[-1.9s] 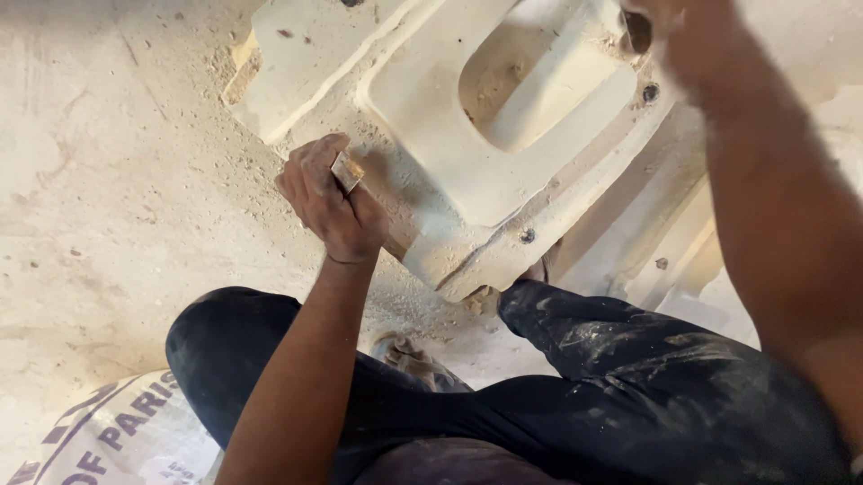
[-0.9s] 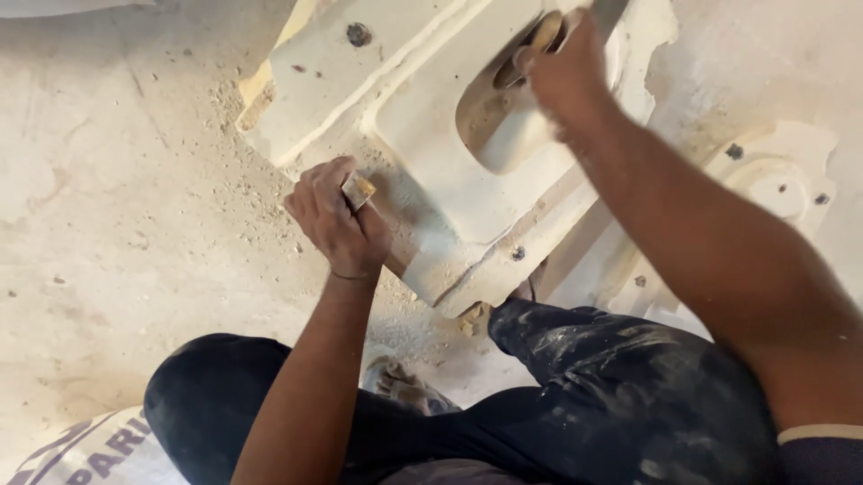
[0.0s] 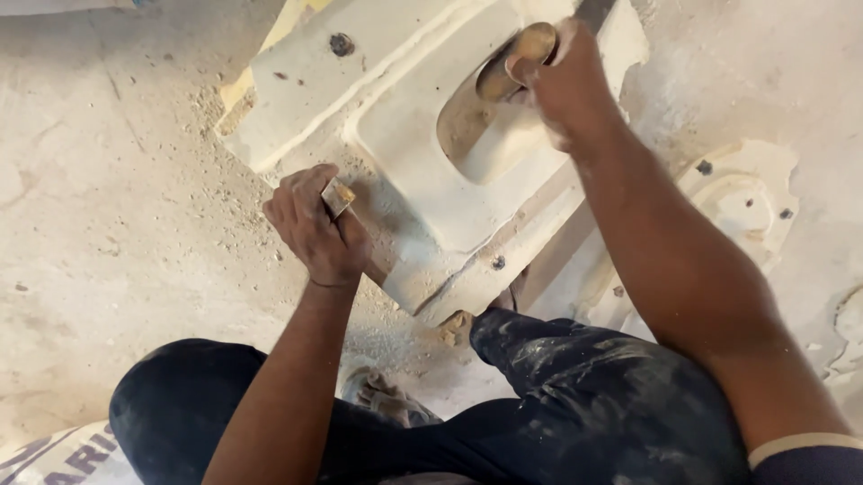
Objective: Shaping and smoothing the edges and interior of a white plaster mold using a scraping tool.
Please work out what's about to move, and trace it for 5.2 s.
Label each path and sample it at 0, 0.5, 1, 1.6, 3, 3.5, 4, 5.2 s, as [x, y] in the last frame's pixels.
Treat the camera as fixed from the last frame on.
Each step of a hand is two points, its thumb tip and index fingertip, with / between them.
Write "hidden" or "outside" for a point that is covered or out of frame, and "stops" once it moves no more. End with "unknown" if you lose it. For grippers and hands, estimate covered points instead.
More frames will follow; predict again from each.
small rounded scraper: [518, 61] [467, 113] [495, 86] [469, 121] [461, 151] [453, 133] [463, 131] [451, 146]
left hand: [333, 192]/[328, 168] [333, 186]/[332, 166] [335, 193]/[336, 166] [338, 195]/[338, 167] [338, 185]/[343, 170] stops
right hand: [514, 66]/[537, 33] [465, 109]/[499, 64] [512, 102]/[509, 84] [482, 129]/[457, 116] [478, 151]/[459, 137] [479, 145]/[466, 127] [464, 149]/[456, 133] [489, 149]/[465, 136]

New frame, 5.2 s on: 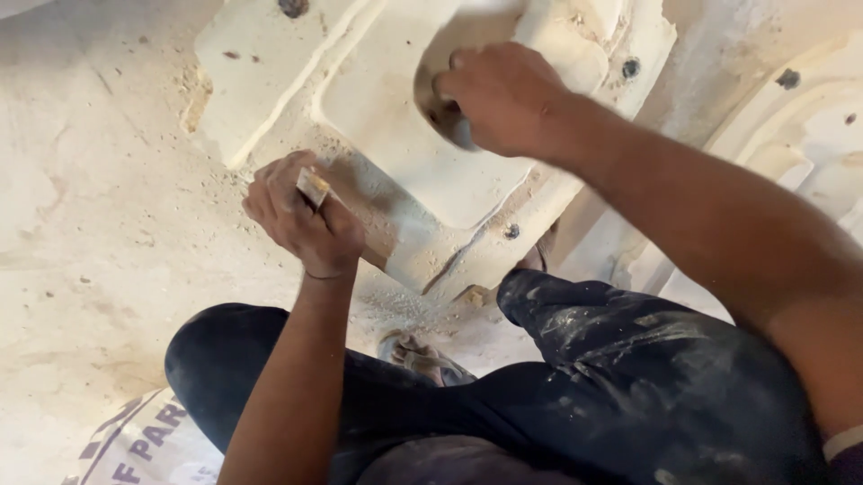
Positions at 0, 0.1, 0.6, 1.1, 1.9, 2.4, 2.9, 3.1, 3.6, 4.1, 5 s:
small rounded scraper: [442, 105] [465, 110] [485, 111] [522, 75] [526, 72] [529, 72] [513, 46] [535, 68] [483, 111] [474, 106] [471, 105]
right hand: [487, 103]/[458, 90] [488, 94]/[461, 88] [499, 117]/[481, 108] [539, 68]/[510, 67] [542, 62]/[511, 61] [553, 59]/[519, 50] [555, 56]/[523, 52] [542, 74]/[521, 50] [504, 97]/[481, 99] [496, 103]/[474, 100] [504, 105]/[504, 99]

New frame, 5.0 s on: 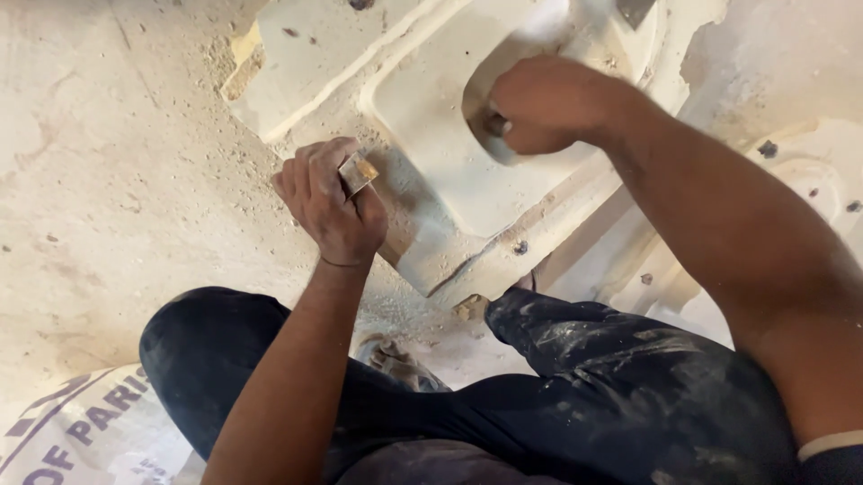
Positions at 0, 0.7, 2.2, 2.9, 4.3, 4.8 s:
small rounded scraper: [495, 123] [487, 131] [507, 76] [499, 87] [505, 127] [554, 46]
right hand: [527, 127]/[524, 123] [520, 140]/[521, 131] [514, 90]/[507, 76] [507, 97]/[495, 88] [519, 130]/[516, 121] [583, 44]/[565, 36]

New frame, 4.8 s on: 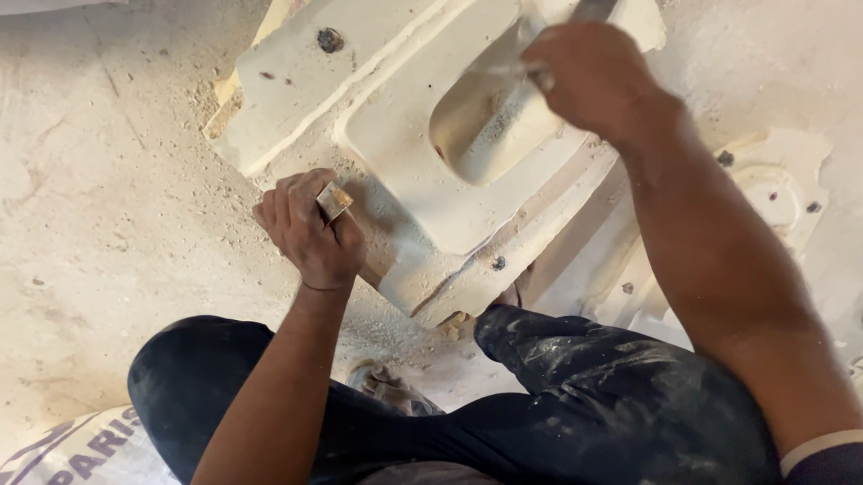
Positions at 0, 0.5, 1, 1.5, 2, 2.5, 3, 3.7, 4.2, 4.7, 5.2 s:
small rounded scraper: [519, 71] [513, 61] [556, 69] [575, 89] [571, 84] [558, 92] outside outside outside outside [497, 15]
narrow metal strip scraper: [334, 201] [334, 204] [334, 206] [331, 204] [318, 212] [317, 211] [319, 214] [325, 213] [334, 210] [344, 202] [338, 212]
right hand: [545, 69]/[529, 62] [552, 69]/[524, 64] [555, 72]/[556, 52] [575, 91]/[574, 68] [563, 83]/[571, 73] [558, 93]/[554, 81] outside outside outside [550, 6]/[518, 8] [527, 12]/[501, 18]

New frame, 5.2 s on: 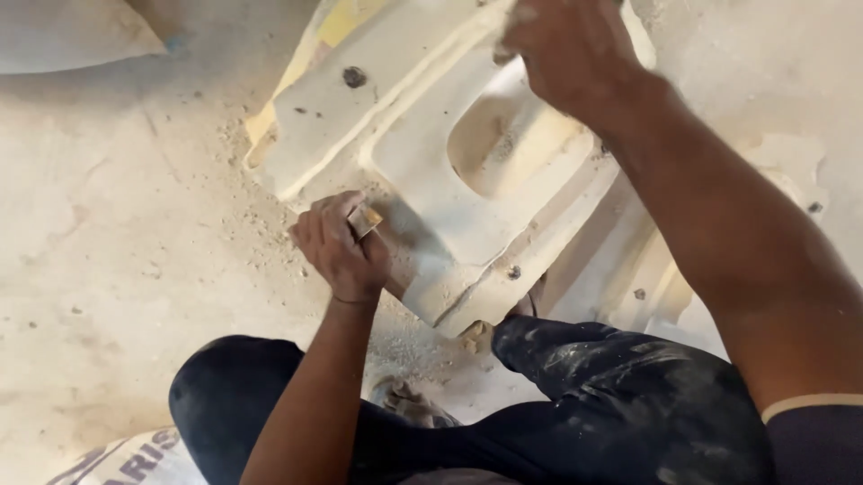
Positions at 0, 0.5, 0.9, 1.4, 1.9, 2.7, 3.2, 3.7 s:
small rounded scraper: [507, 46] [507, 77] [434, 122] [427, 89] [573, 43] [355, 46] outside [367, 33]
right hand: [533, 43]/[510, 49] [509, 74]/[491, 71] [459, 134]/[451, 110] [414, 131]/[396, 118] outside [370, 53]/[360, 24] outside [362, 30]/[369, 17]

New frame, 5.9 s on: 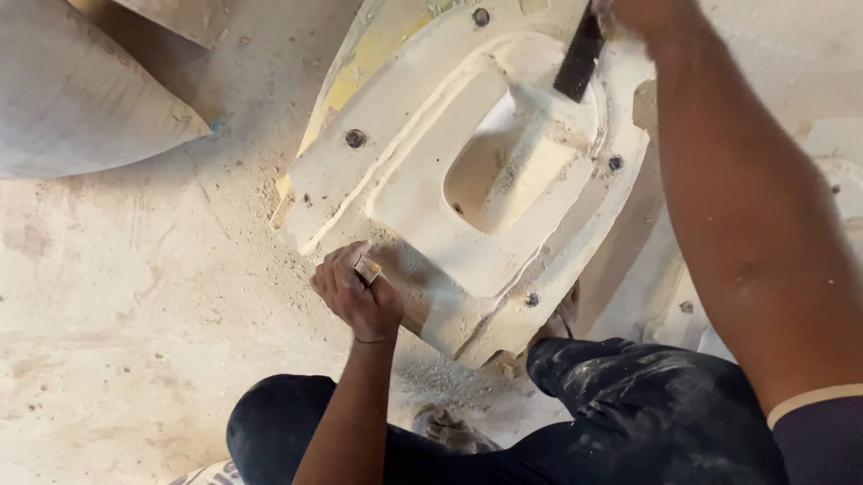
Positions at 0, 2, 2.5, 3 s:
small rounded scraper: hidden hidden [634, 107] [620, 179]

